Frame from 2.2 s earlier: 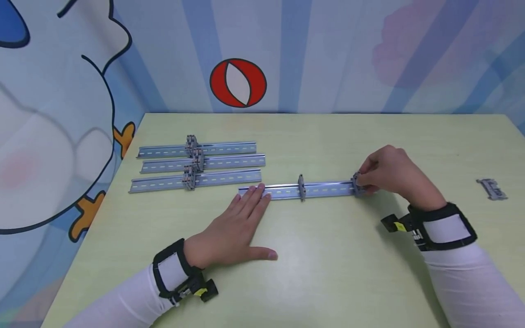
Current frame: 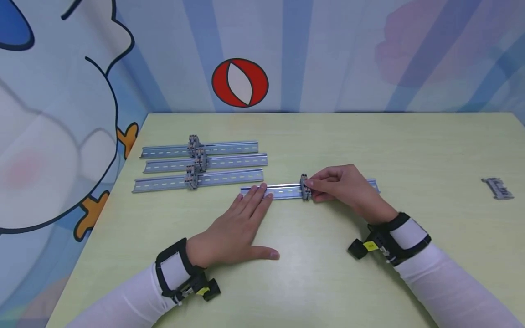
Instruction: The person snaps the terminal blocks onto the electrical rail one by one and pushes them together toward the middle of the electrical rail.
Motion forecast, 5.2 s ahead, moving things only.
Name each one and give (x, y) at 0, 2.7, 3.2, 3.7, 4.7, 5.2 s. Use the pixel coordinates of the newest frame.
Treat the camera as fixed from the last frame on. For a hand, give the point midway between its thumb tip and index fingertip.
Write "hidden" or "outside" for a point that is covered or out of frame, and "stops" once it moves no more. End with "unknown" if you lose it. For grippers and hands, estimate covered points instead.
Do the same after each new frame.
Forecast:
gray terminal block: (498, 189) (498, 189) (493, 185) (489, 182) (437, 167) (406, 175)

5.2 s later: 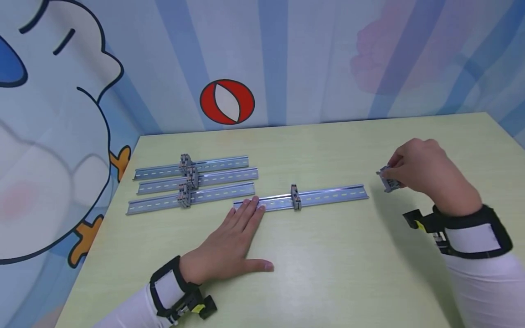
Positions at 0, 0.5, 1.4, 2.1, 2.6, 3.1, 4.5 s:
gray terminal block: (390, 179) (367, 190) (362, 189) (363, 187) (347, 190) (335, 191) (300, 196)
right hand: (376, 175) (357, 186) (354, 183) (356, 184) (342, 187) (329, 188) (299, 195)

